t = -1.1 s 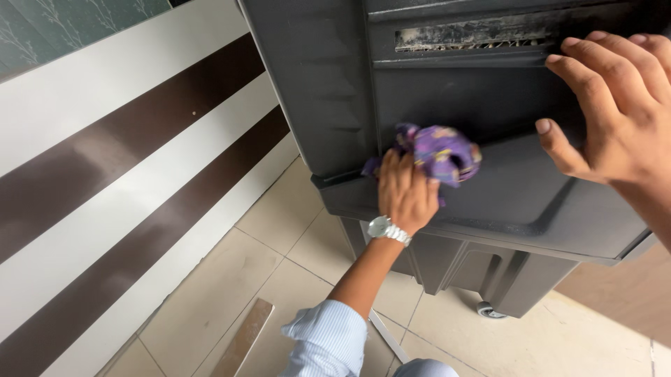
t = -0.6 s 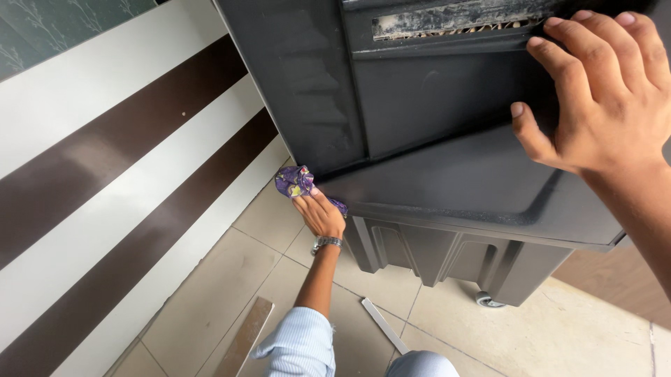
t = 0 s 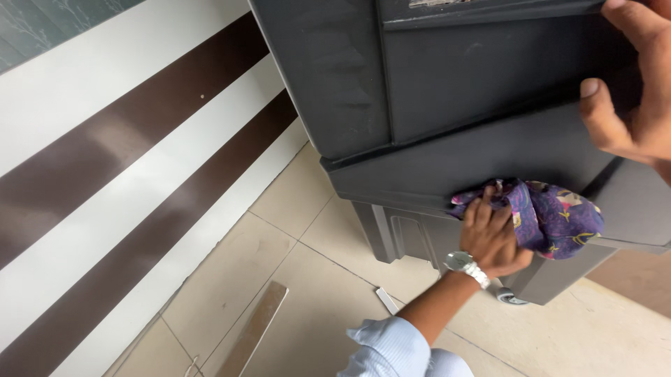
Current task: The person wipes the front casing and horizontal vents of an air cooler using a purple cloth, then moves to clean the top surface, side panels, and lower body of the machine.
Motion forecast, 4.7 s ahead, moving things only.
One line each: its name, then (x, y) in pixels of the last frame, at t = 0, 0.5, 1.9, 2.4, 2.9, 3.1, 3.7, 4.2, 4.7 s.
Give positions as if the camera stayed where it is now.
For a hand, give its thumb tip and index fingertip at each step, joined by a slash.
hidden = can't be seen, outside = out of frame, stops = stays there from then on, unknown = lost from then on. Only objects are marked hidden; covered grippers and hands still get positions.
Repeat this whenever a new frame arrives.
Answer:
purple patterned cloth: (540, 217) (304, 160) (592, 221) hidden outside outside (577, 270) (550, 278) (570, 280)
left hand: (526, 239)/(519, 207) (331, 167)/(328, 167) (584, 255)/(613, 211) outside outside outside (565, 291)/(575, 269) (566, 292)/(553, 266) (548, 281)/(561, 264)
right hand: (582, 72)/(605, 5) (601, 79)/(626, 9) (620, 285)/(620, 220) unknown

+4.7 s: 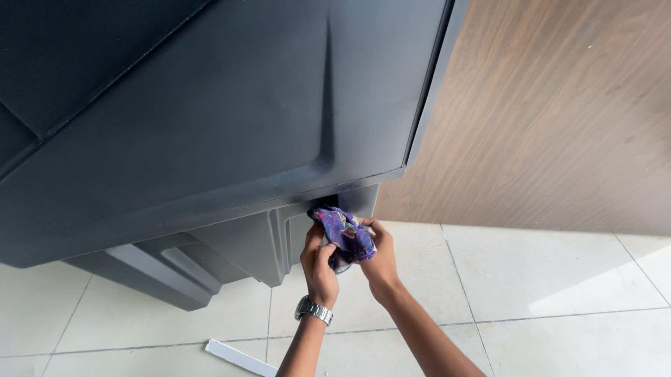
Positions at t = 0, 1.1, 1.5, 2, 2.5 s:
purple patterned cloth: (344, 232) (333, 245) (316, 231) (368, 211) (352, 215)
left hand: (328, 243)/(332, 222) (326, 252)/(319, 235) (323, 238)/(324, 225) (294, 246)/(293, 225) (284, 246)/(250, 225)
right hand: (348, 232)/(353, 222) (334, 242)/(348, 237) (325, 246)/(342, 210) (363, 224)/(374, 206) (356, 225)/(365, 210)

